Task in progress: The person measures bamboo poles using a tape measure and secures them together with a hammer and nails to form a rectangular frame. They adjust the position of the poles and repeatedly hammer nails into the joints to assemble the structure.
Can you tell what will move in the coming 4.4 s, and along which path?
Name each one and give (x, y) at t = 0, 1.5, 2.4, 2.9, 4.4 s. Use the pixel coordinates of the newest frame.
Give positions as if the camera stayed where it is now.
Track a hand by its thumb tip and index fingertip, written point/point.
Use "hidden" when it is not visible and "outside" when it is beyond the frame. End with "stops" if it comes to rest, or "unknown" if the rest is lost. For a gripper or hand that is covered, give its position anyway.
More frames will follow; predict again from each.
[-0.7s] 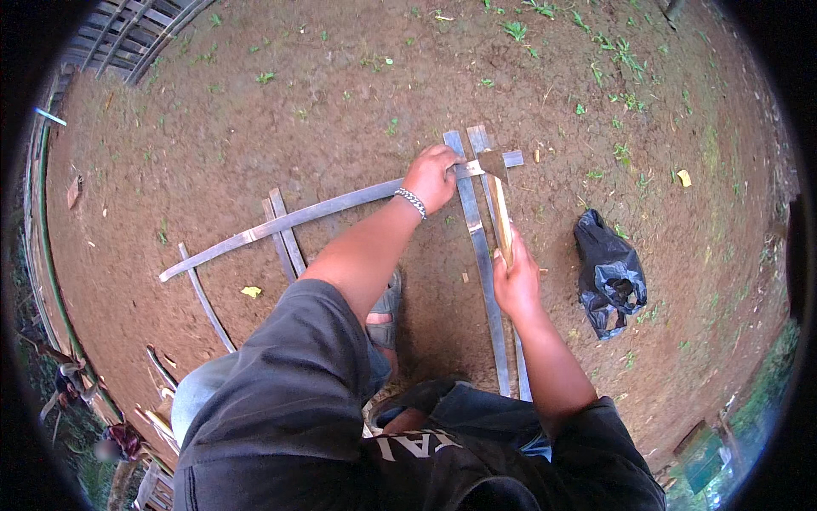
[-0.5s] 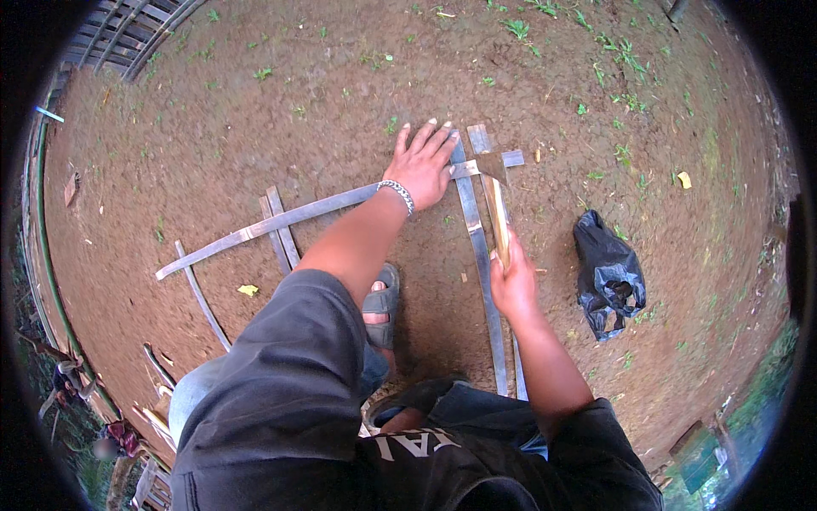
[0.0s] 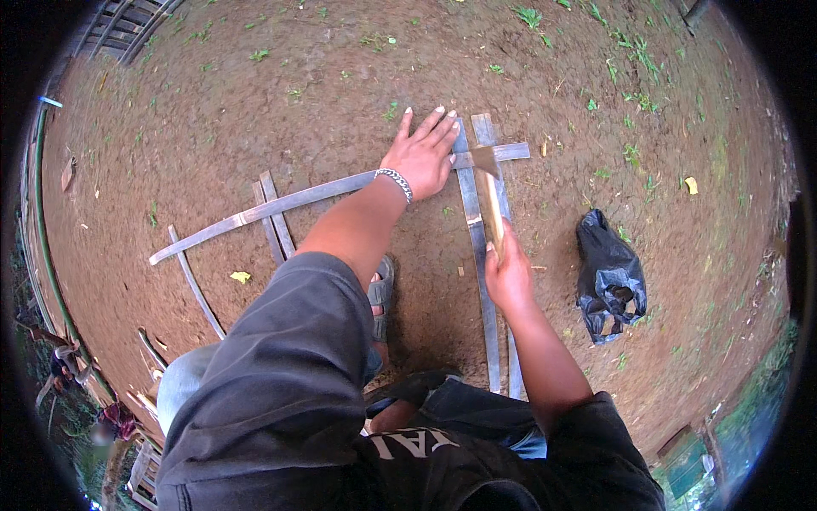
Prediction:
wooden-handled hatchet: (490, 202) (499, 197) (486, 197) (486, 202) (585, 490)
left hand: (449, 157)/(454, 127) (445, 157)/(454, 127) (446, 158)/(454, 127) (445, 156)/(455, 126) (584, 232)/(576, 215)
right hand: (491, 247)/(506, 218) (490, 237)/(507, 215) (486, 245)/(496, 228) (492, 247)/(499, 232) (547, 483)/(548, 482)

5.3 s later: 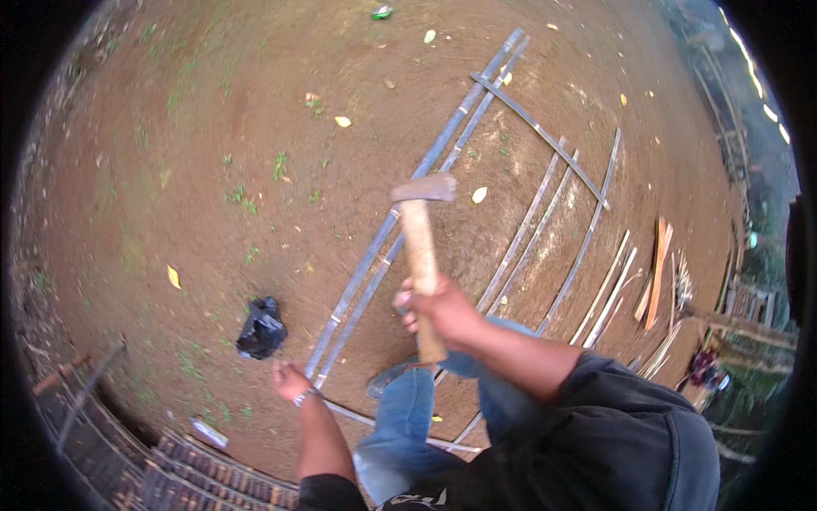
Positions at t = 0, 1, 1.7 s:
wooden-handled hatchet: (420, 249) (505, 85) (503, 84)
left hand: (283, 361)/(277, 358) (478, 113)/(479, 109) (469, 125)/(470, 123)
right hand: (401, 299)/(403, 287) (493, 91)/(497, 92) (492, 92)/(494, 92)

